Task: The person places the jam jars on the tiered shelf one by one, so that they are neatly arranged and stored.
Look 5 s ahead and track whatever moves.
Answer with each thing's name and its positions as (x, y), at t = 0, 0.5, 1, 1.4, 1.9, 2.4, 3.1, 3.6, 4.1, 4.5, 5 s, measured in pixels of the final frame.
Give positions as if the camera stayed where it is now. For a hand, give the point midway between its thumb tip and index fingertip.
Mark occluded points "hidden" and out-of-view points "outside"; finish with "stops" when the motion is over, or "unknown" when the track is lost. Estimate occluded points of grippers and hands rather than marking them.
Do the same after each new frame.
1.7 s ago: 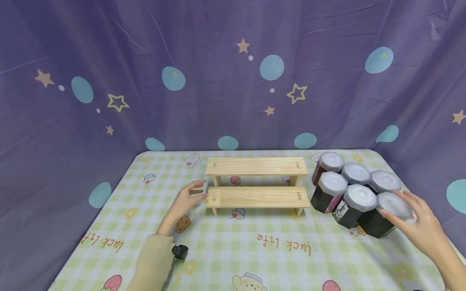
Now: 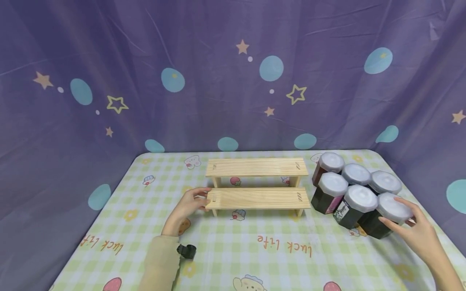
dark jam jar with gray lid and pink label: (386, 215) (385, 215) (385, 215) (389, 214) (399, 212) (407, 208) (396, 195) (365, 183) (338, 175) (317, 171) (292, 166)
right hand: (383, 207) (381, 205) (382, 205) (387, 204) (399, 199) (408, 194) (397, 181) (362, 171) (334, 165) (312, 160) (286, 156)

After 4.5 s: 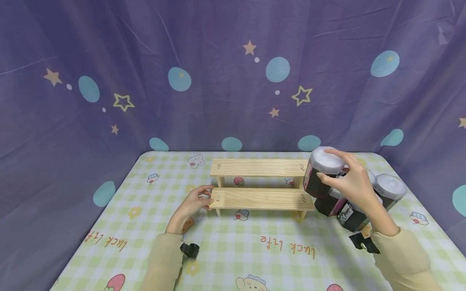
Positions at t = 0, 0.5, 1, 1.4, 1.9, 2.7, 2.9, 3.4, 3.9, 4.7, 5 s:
dark jam jar with gray lid and pink label: (323, 172) (298, 167) (276, 162) (258, 158) (245, 154) (235, 152) stops
right hand: (317, 161) (291, 157) (268, 151) (250, 148) (236, 144) (226, 141) (225, 141) (224, 142) (231, 144) (253, 160) (262, 168)

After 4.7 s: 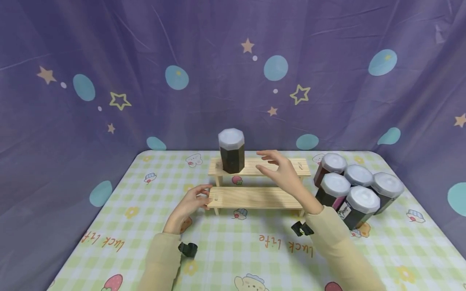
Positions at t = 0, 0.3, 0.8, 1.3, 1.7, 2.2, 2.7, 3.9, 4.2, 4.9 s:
right hand: (251, 159) (261, 168) (286, 177) (310, 182) (326, 187) (346, 191) (353, 195) (355, 199) stops

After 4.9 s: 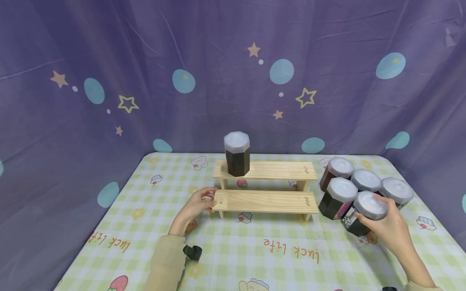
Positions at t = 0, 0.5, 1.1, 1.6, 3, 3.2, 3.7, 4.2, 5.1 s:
dark jam jar with gray lid and green-white label: (364, 214) (365, 214) (369, 213) (373, 210) (346, 190) (337, 186) (314, 178) (296, 170) (276, 159)
right hand: (362, 203) (362, 203) (364, 202) (371, 200) (344, 180) (335, 176) (310, 166) (290, 159) (269, 148)

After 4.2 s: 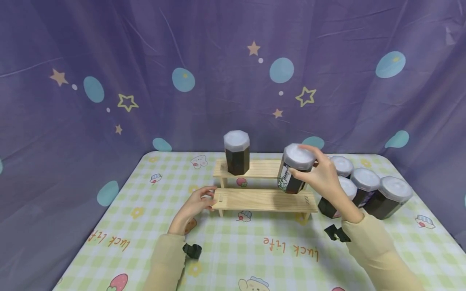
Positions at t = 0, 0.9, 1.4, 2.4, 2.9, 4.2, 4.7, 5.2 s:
dark jam jar with gray lid and green-white label: (296, 169) (276, 158) (272, 155) (266, 152) stops
right hand: (290, 158) (269, 147) (264, 144) (257, 141) (256, 141) (266, 144) (277, 149) (291, 160)

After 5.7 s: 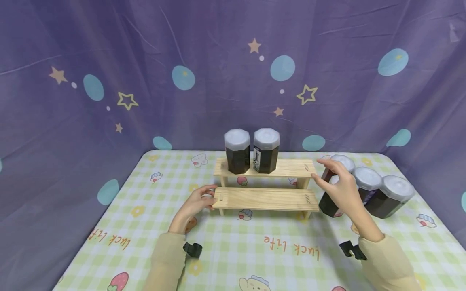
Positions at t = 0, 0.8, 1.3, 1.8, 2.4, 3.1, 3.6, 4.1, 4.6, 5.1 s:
dark jam jar with gray lid and pink label: (336, 198) (336, 198) (336, 198) (336, 198) (338, 196) (338, 196) (338, 196) (338, 196) (340, 195) (343, 191)
right hand: (309, 168) (334, 182) (339, 186) (338, 188) (336, 188) (335, 188) (335, 188) (335, 188) (337, 189) (342, 184)

